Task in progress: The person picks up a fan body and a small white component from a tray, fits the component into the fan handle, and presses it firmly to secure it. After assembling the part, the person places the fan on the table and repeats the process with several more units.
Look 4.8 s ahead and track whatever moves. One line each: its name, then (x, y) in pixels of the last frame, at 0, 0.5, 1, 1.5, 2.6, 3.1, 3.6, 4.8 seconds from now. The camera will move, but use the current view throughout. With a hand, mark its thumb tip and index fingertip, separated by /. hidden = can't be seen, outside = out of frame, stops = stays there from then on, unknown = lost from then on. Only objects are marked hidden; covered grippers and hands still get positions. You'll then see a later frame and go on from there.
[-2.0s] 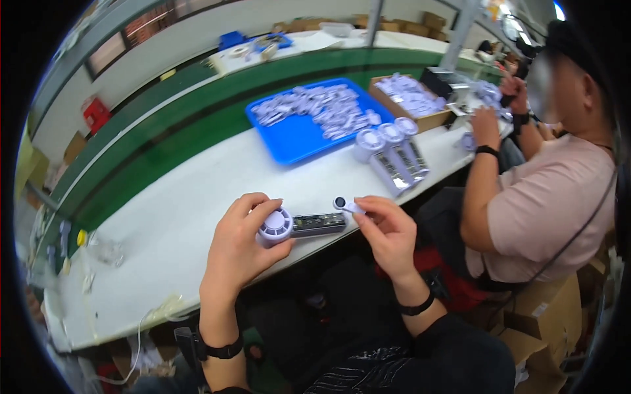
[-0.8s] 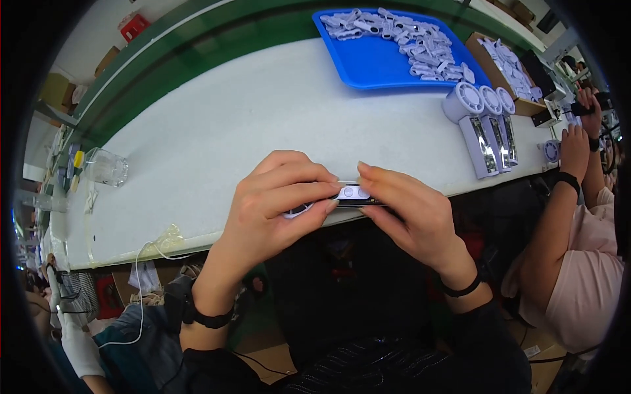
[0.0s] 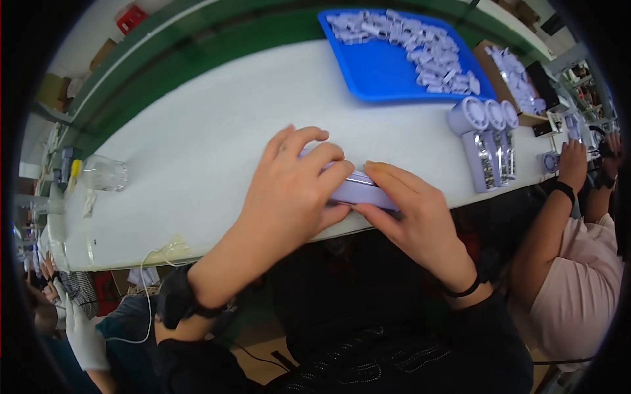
lavender handheld fan body: (347, 187) (307, 174) (167, 151) (161, 160) stops
small white button panel: (357, 177) (316, 166) (161, 143) (159, 148) stops
lavender handheld fan body: (474, 144) (474, 144) (474, 144) (479, 124) (305, 214) (304, 180) stops
small white button panel: hidden hidden hidden hidden (324, 223) (308, 176) (316, 185) (314, 186)
left hand: (332, 198)/(343, 168) (294, 191)/(294, 158) (173, 168)/(147, 152) (409, 132)/(421, 104) (306, 240)/(306, 208) (300, 196)/(293, 167) (304, 201)/(310, 178) (303, 202)/(303, 179)
right hand: (365, 207)/(371, 171) (410, 91)/(416, 67) (381, 29)/(377, 19) (496, 141)/(501, 123) (334, 233)/(332, 219) (331, 181)/(321, 167) (337, 191)/(325, 181) (331, 200)/(322, 183)

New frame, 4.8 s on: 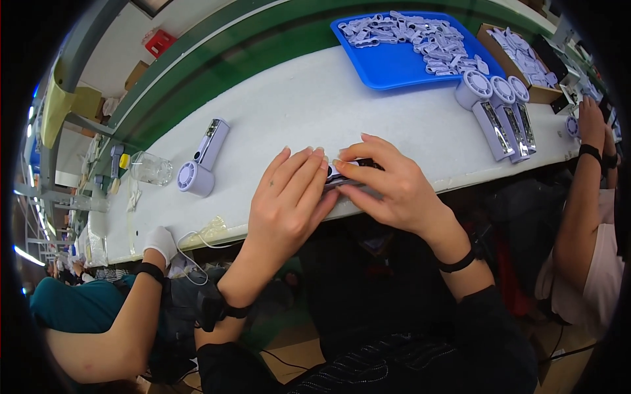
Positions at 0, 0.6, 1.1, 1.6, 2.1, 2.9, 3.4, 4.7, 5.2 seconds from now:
lavender handheld fan body: (333, 175) (336, 171) (345, 178) (344, 155) (350, 164) (338, 196) (351, 203) (356, 229) (350, 235)
small white button panel: (335, 170) (339, 162) (342, 163) (342, 147) (345, 168) (350, 219) (346, 268) hidden hidden
left hand: (327, 188)/(324, 164) (330, 186)/(329, 156) (333, 183)/(334, 157) (332, 171)/(335, 143) (334, 178)/(340, 146) (334, 224)/(357, 182) (334, 262)/(366, 200) (369, 325)/(391, 257) (380, 341)/(396, 257)
right hand: (351, 182)/(341, 166) (357, 184)/(347, 155) (359, 184)/(347, 153) (358, 174)/(355, 140) (358, 174)/(354, 145) (368, 240)/(375, 241) (348, 288)/(341, 254) (346, 312)/(346, 269) (346, 327)/(360, 286)

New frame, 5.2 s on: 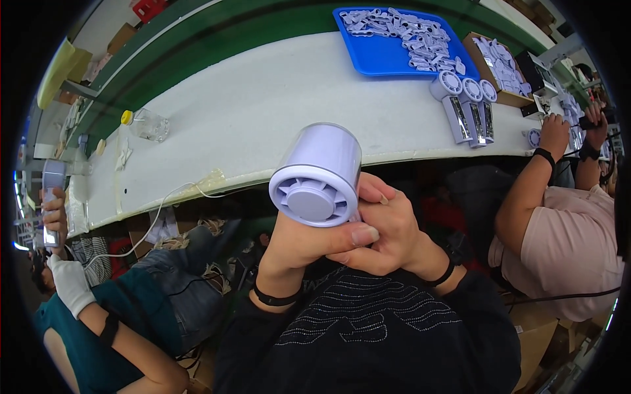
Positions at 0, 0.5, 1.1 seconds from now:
lavender handheld fan body: (327, 192) (331, 187) (219, 119)
left hand: (364, 246)/(373, 192) (348, 221)/(374, 188) (228, 115)/(225, 122)
right hand: (332, 253)/(342, 220) (334, 248)/(346, 216) (385, 47)/(392, 43)

